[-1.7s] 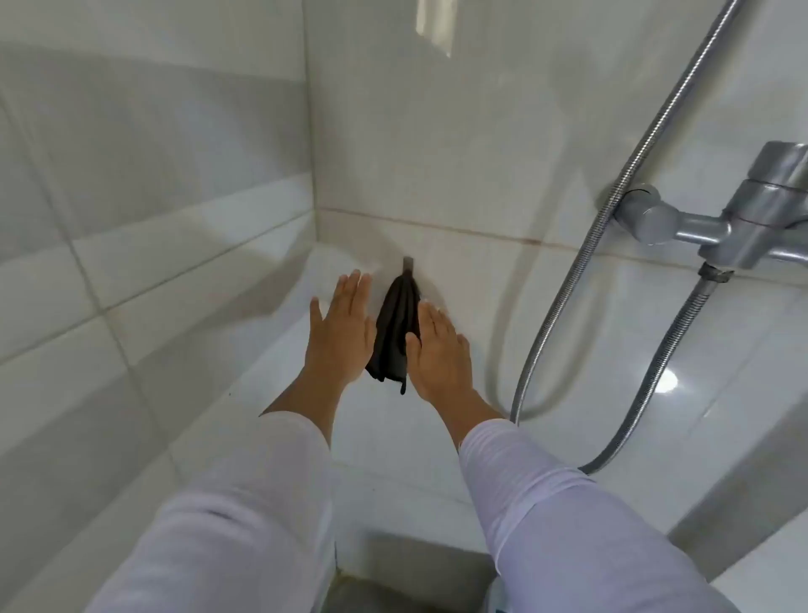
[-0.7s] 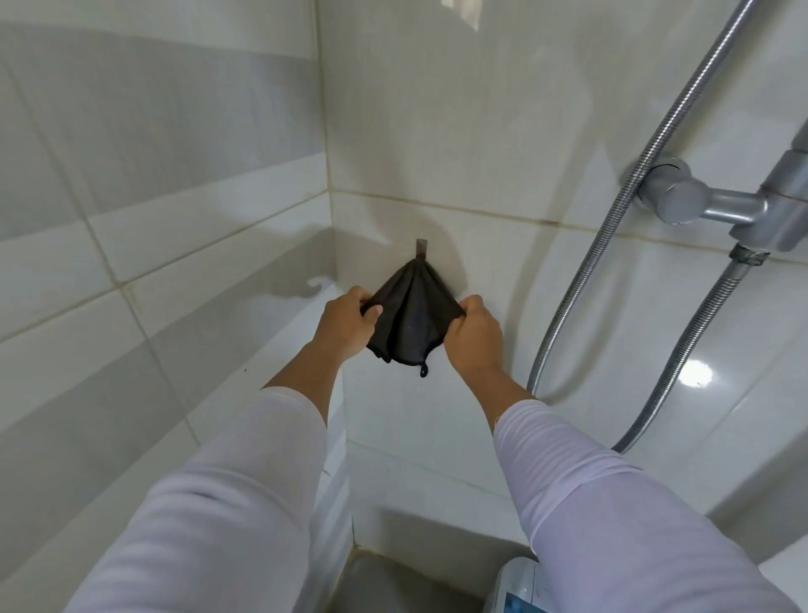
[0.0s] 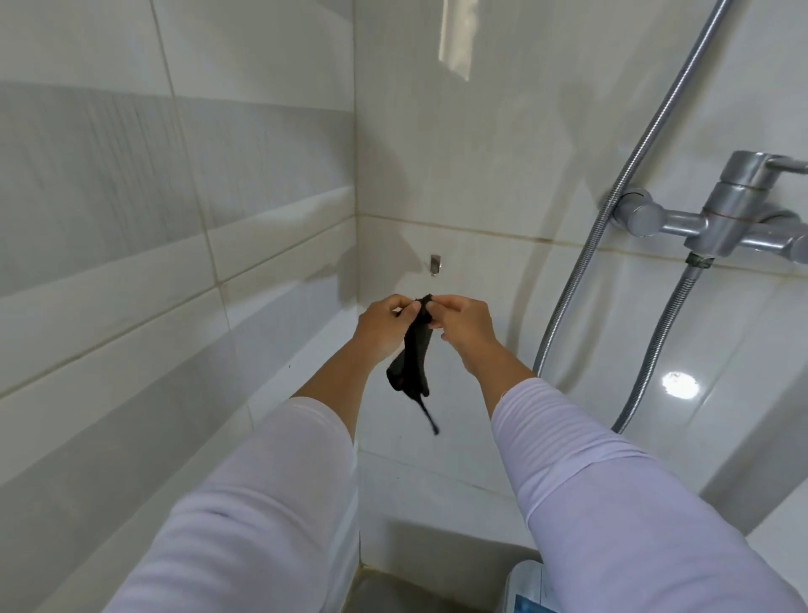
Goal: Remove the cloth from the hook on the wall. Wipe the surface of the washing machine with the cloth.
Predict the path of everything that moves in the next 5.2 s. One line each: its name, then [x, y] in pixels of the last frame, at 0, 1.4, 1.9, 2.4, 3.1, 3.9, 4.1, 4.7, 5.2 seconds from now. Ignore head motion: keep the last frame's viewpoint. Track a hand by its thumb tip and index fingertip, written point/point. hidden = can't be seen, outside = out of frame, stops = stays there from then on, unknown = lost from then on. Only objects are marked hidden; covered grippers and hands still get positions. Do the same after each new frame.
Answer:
black cloth: [413, 354] [655, 496] [652, 527] [630, 588] outside [613, 599] [612, 606] outside outside
left hand: [420, 303]/[418, 311] [652, 482]/[631, 461] [651, 506]/[627, 498] [625, 548]/[634, 574] outside outside/[556, 609] stops
right hand: [431, 305]/[426, 301] [696, 508]/[683, 478] [678, 525]/[672, 524] [635, 565]/[618, 569] outside outside/[614, 586] outside/[609, 593] outside outside

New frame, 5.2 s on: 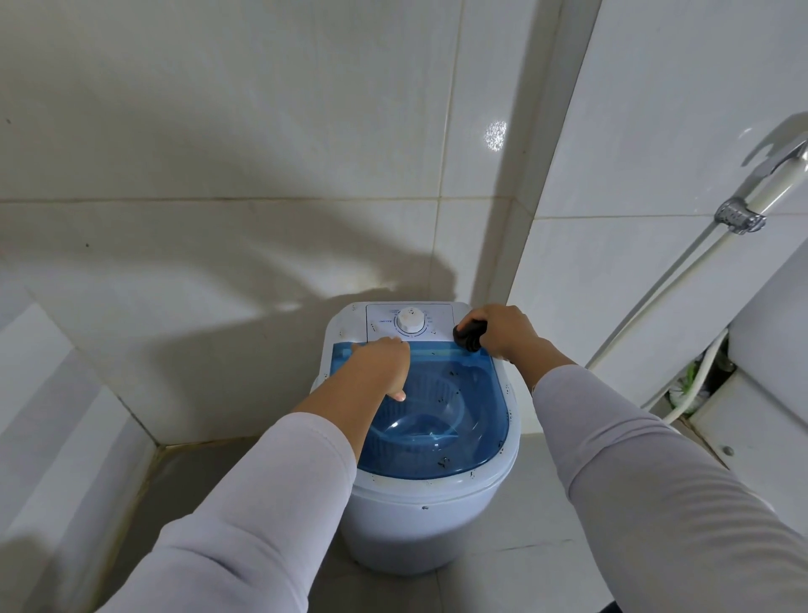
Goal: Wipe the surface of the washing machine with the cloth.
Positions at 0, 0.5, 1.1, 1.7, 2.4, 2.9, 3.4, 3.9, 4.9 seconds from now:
black cloth: [468, 335] [491, 349] [515, 408] [516, 410] [506, 438] [493, 465] [450, 493] [386, 511] [359, 494]
left hand: [400, 395]/[399, 342] [400, 397]/[402, 341] [399, 393]/[400, 337] [390, 429]/[387, 360] [386, 430]/[383, 363] [387, 431]/[380, 365] [371, 433]/[357, 372] [326, 431]/[310, 382] [338, 481]/[287, 420]
right hand: [495, 336]/[459, 328] [514, 351]/[481, 340] [546, 417]/[499, 401] [523, 428]/[513, 398] [529, 455]/[504, 409] [524, 487]/[493, 433] [476, 518]/[446, 462] [410, 531]/[384, 484] [377, 489]/[322, 474]

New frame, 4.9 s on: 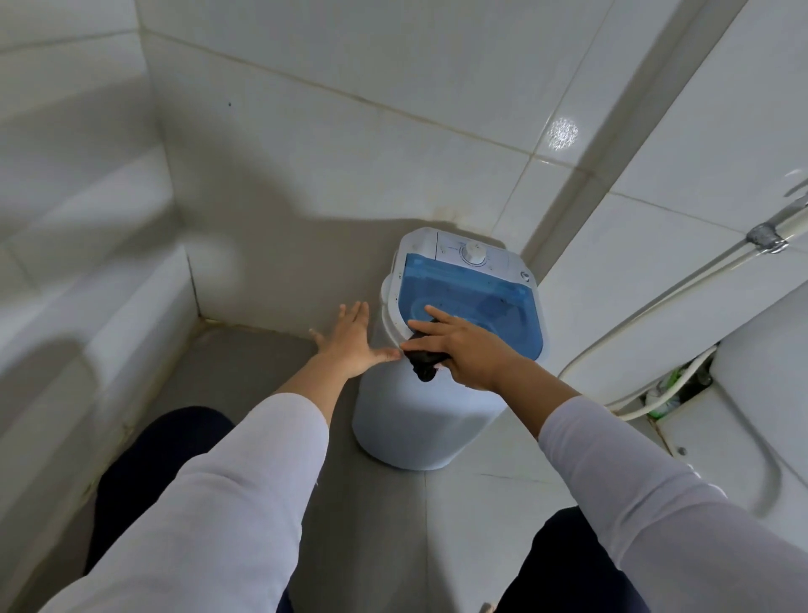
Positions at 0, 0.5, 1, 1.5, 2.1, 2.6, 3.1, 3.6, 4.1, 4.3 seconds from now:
black cloth: [424, 359] [396, 329] [398, 260] [396, 291] [399, 261] [406, 240] [445, 224] [450, 234] [450, 260] [468, 230]
left hand: [401, 352]/[362, 300] [401, 352]/[354, 297] [398, 330]/[349, 277] [401, 315]/[352, 260] [401, 293]/[364, 241] [401, 293]/[380, 234] [401, 295]/[390, 235] [400, 295]/[393, 236] [400, 294]/[396, 233] [406, 294]/[404, 230]
right hand: [439, 359]/[399, 337] [410, 327]/[375, 308] [415, 263]/[391, 248] [400, 294]/[381, 275] [410, 262]/[392, 243] [415, 239]/[403, 223] [456, 221]/[449, 208] [459, 235]/[449, 217] [472, 256]/[443, 255] [493, 223]/[461, 217]

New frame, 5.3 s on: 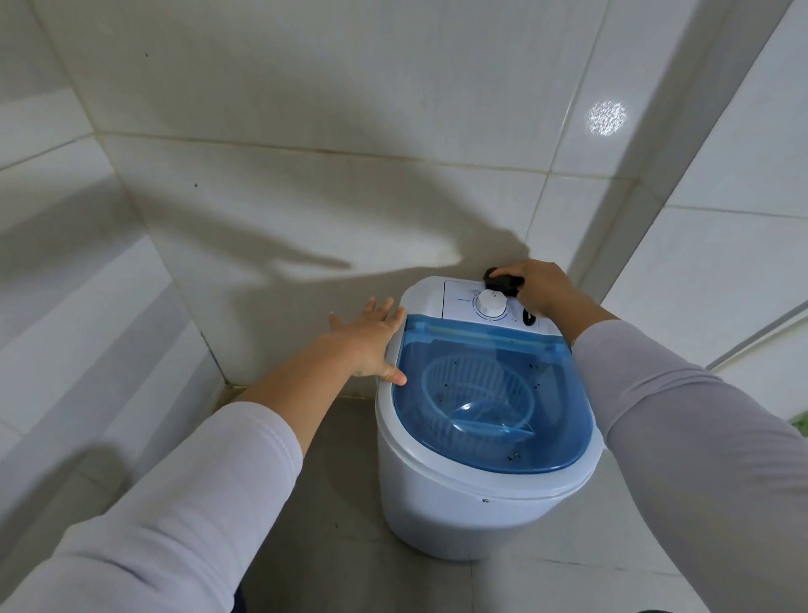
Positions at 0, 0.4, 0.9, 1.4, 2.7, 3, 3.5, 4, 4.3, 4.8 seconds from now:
black cloth: [504, 283] [521, 304] [522, 315] [486, 295] [403, 326] [441, 326] [551, 344] [439, 329] [403, 350] [457, 351]
left hand: [402, 380]/[400, 303] [403, 378]/[396, 302] [393, 391]/[377, 305] [391, 395]/[382, 309] [402, 399]/[363, 331] [403, 399]/[365, 329] [402, 397]/[363, 328] [405, 414]/[348, 341] [407, 414]/[352, 341] [407, 416]/[356, 341]
right hand: [526, 283]/[490, 271] [544, 307]/[511, 290] [551, 309]/[512, 294] [504, 295]/[477, 279] [401, 330]/[399, 308] [445, 334]/[437, 314] [558, 358]/[546, 331] [453, 328]/[429, 308] [388, 362]/[389, 337] [455, 366]/[446, 342]

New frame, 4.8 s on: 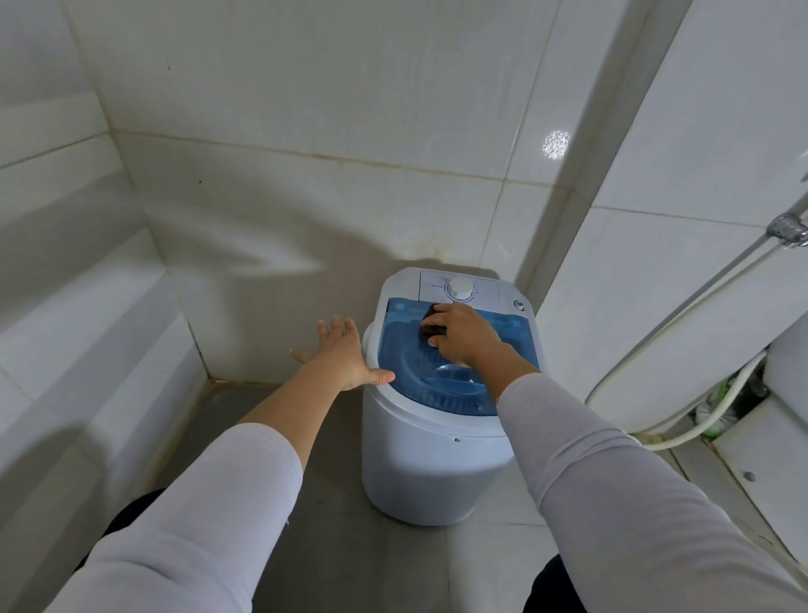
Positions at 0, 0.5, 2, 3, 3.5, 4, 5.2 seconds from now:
black cloth: [432, 325] [518, 341] [490, 352] [392, 361] [428, 381] [502, 397] [439, 354]
left hand: [391, 377]/[345, 317] [390, 376]/[345, 317] [400, 389]/[347, 326] [374, 368]/[330, 332] [390, 375]/[340, 335] [418, 391]/[368, 330] [407, 394]/[357, 330]
right hand: [431, 336]/[422, 319] [517, 352]/[506, 336] [488, 367]/[479, 342] [394, 372]/[387, 337] [416, 401]/[416, 365] [499, 422]/[491, 384] [446, 371]/[432, 345]

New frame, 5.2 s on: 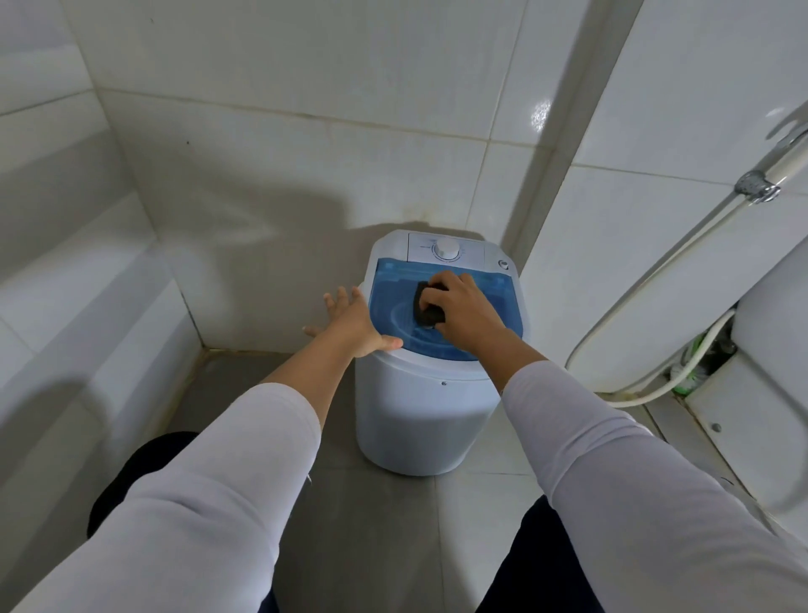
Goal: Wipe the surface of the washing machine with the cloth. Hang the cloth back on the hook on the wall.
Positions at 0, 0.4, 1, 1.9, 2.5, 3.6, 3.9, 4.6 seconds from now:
black cloth: [428, 306] [427, 310] [455, 311] [472, 239] [444, 246] [446, 265] [443, 275] [444, 286]
left hand: [399, 345]/[349, 287] [400, 345]/[354, 286] [401, 345]/[356, 285] [390, 311]/[375, 252] [388, 315]/[369, 261] [388, 316]/[369, 262] [388, 314]/[371, 261] [435, 259]/[439, 252]
right hand: [435, 321]/[421, 297] [433, 328]/[418, 314] [465, 329]/[448, 315] [480, 230]/[473, 228] [444, 249]/[442, 237] [443, 268]/[444, 257] [450, 275]/[438, 273] [463, 260]/[456, 254]

